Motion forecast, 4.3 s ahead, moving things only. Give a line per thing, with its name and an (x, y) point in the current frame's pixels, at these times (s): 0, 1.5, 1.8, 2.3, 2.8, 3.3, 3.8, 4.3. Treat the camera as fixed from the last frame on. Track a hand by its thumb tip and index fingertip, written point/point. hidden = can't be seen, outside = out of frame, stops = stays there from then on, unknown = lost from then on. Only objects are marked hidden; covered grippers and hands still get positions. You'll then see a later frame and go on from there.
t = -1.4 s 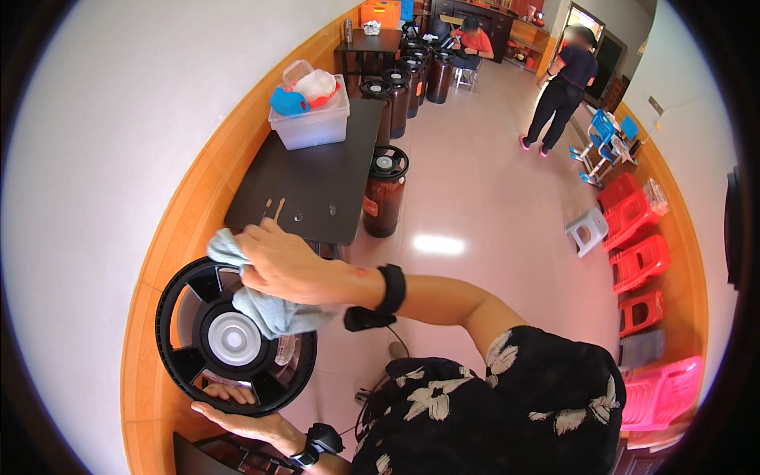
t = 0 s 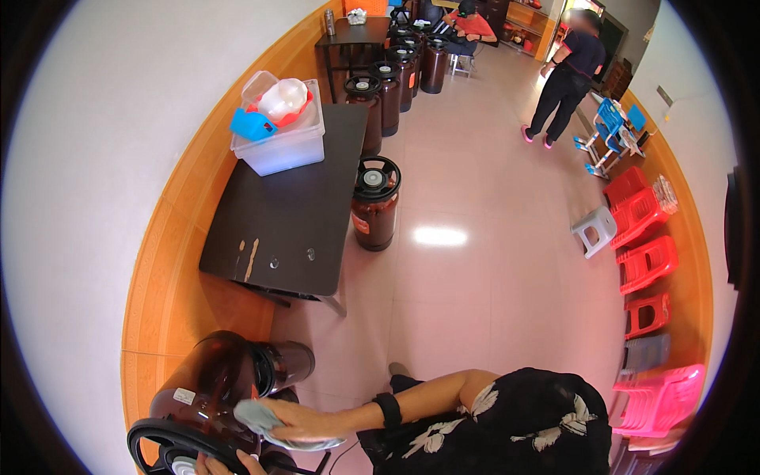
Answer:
brown plastic keg with black handle: (204, 398) (185, 389) (192, 378) (211, 385) (206, 401) (215, 424) (235, 448) (234, 443)
light blue-grey cloth: (273, 424) (189, 361) (208, 350) (228, 331) (192, 376) (183, 434) (200, 372) (223, 349)
left hand: (238, 447)/(220, 458) (176, 463)/(160, 458) (159, 445)/(150, 448) outside outside outside outside outside
right hand: (272, 429)/(253, 403) (191, 374)/(188, 358) (208, 359)/(208, 349) (225, 340)/(229, 325) (196, 393)/(188, 373) (178, 472)/(172, 464) (196, 373)/(199, 365) (207, 351)/(212, 339)

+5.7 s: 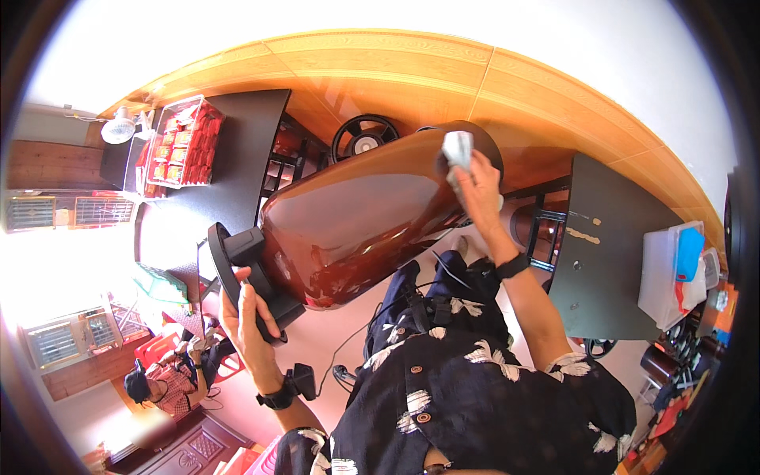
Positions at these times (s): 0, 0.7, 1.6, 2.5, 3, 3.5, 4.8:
brown plastic keg with black handle: (362, 220) (381, 226) (393, 216) (373, 221) (357, 234) (371, 227) (372, 242)
light blue-grey cloth: (458, 154) (370, 180) (507, 163) (509, 166) (482, 160) (310, 230) (507, 186)
left hand: (245, 283)/(247, 268) (296, 337)/(288, 328) (226, 314)/(234, 290) (260, 333)/(251, 324) (292, 329)/(284, 333) (291, 334)/(282, 334) (268, 324)/(273, 351)
right hand: (455, 168)/(460, 151) (370, 193)/(372, 171) (510, 153)/(514, 156) (514, 156)/(514, 153) (479, 170)/(486, 159) (330, 260)/(313, 224) (505, 177)/(509, 172)

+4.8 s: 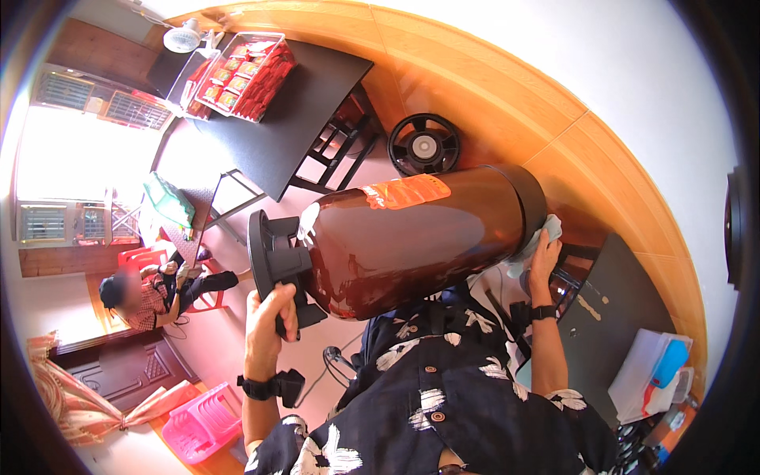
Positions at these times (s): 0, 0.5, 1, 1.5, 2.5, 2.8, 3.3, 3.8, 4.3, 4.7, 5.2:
brown plastic keg with black handle: (410, 241) (392, 231) (422, 236) (415, 243) (407, 252) (405, 254) (369, 241) (360, 225) (303, 254) (312, 248) (314, 240)
light blue-grey cloth: (541, 237) (428, 197) (361, 238) (353, 267) (530, 219) (531, 227) (495, 173) (480, 141) (283, 248) (289, 235) (419, 140)
left hand: (287, 283)/(281, 311) (314, 330)/(301, 339) (332, 343)/(320, 347) (352, 356)/(322, 346) (242, 285)/(274, 281) (275, 292)/(293, 290) (221, 345)/(259, 337) (299, 327)/(301, 330) (287, 329)/(286, 319) (299, 338)/(290, 329) (264, 319)/(272, 339)
right hand: (544, 228)/(548, 225) (421, 235)/(424, 198) (332, 286)/(326, 249) (333, 256)/(322, 219) (541, 188)/(551, 187) (540, 200)/(548, 199) (494, 150)/(503, 142) (469, 124)/(472, 113) (300, 265)/(285, 238) (286, 230)/(277, 208) (413, 129)/(421, 115)

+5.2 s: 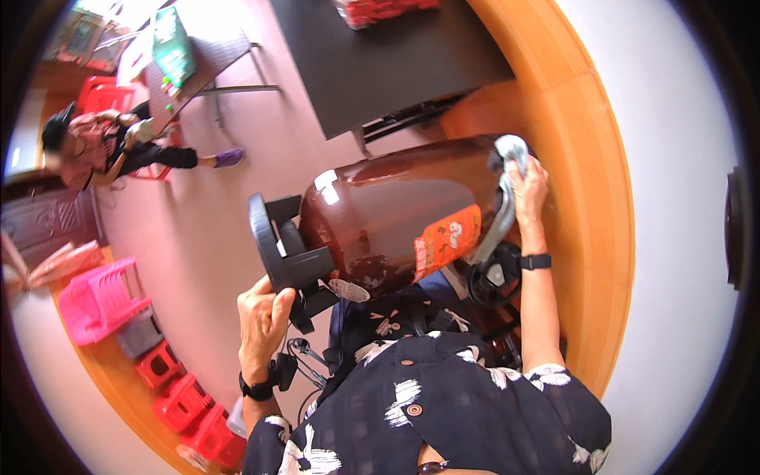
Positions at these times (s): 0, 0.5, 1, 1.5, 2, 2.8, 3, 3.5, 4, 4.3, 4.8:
brown plastic keg with black handle: (398, 220) (402, 216) (401, 213) (400, 204) (408, 213) (402, 214) (401, 214) (427, 185) (410, 189) (408, 188) (432, 175)
light blue-grey cloth: (508, 172) (520, 157) (520, 152) (518, 150) (523, 162) (517, 176) (524, 192) (464, 189) (447, 174) (493, 155) (506, 170)
left hand: (292, 284)/(283, 305) (316, 274)/(296, 270) (323, 267)/(310, 250) (315, 263)/(305, 249) (289, 259)/(292, 250) (244, 223)/(275, 212) (263, 226)/(277, 244) (364, 309)/(349, 298) (301, 287)/(296, 294) (282, 265)/(272, 264) (211, 232)/(225, 197)
right hand: (512, 161)/(524, 154) (519, 154)/(527, 143) (519, 148)/(520, 132) (519, 146)/(527, 135) (522, 164)/(533, 154) (522, 169)/(525, 166) (524, 187)/(527, 184) (458, 222)/(474, 192) (460, 147)/(465, 137) (501, 140)/(507, 132) (513, 166)/(520, 156)

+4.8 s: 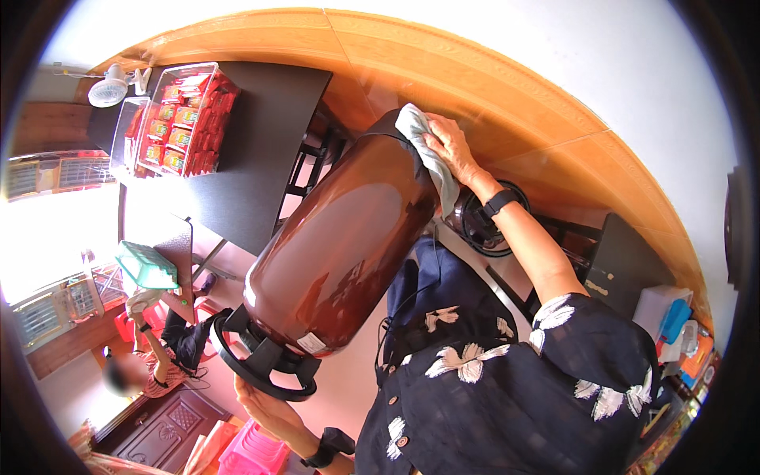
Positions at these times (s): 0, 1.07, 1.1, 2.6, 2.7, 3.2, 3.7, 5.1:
brown plastic keg with black handle: (342, 240) (353, 231) (354, 231) (339, 266) (331, 269) (292, 313) (305, 312) (307, 305)
light blue-grey cloth: (423, 142) (262, 317) (263, 306) (414, 142) (373, 141) (201, 269) (170, 259) (207, 198)
left hand: (237, 399)/(236, 369) (313, 387)/(307, 384) (315, 387)/(310, 384) (269, 393)/(288, 402) (274, 397)/(293, 403) (272, 385)/(281, 385) (290, 401)/(299, 400) (244, 391)/(256, 391)
right hand: (424, 134)/(423, 117) (284, 335)/(269, 316) (284, 327)/(269, 307) (399, 146)/(398, 125) (361, 158)/(360, 133) (230, 290)/(201, 257) (177, 267)/(166, 241) (206, 201)/(210, 190)

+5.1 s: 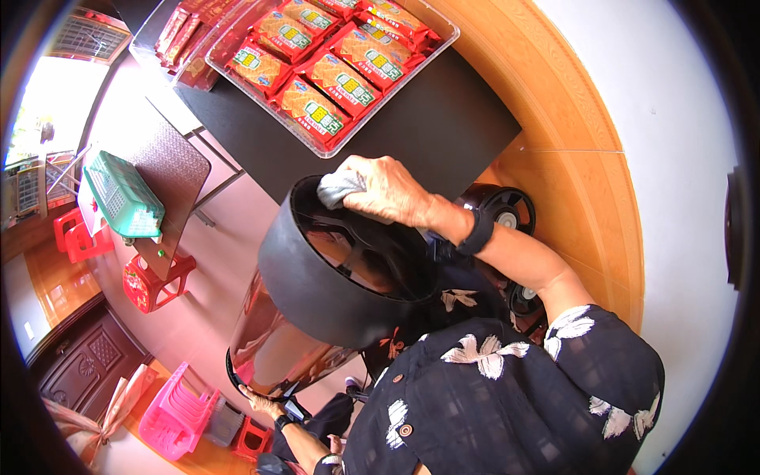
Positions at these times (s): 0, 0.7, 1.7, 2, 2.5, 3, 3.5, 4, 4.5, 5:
brown plastic keg with black handle: (323, 297) (315, 302) (305, 303) (304, 303) (308, 303) (313, 306) (311, 302) (315, 280) (318, 277) (292, 282)
light blue-grey cloth: (341, 189) (360, 186) (397, 199) (411, 230) (410, 263) (378, 245) (290, 217) (415, 222) (468, 213) (392, 235)
left hand: (239, 383)/(245, 379) (237, 377)/(248, 379) (241, 371)/(254, 377) (245, 376)/(258, 383) (250, 381)/(263, 388) (250, 379)/(265, 387) (247, 378)/(262, 387) (241, 374)/(255, 385) (203, 379)/(217, 389) (179, 399)/(194, 410)
right hand: (346, 198)/(343, 177) (381, 196)/(366, 174) (419, 214)/(409, 202) (415, 240)/(413, 233) (439, 253)/(421, 254) (401, 243)/(380, 243) (309, 243)/(303, 213) (445, 238)/(424, 225) (474, 224)/(480, 183) (398, 263)/(401, 244)

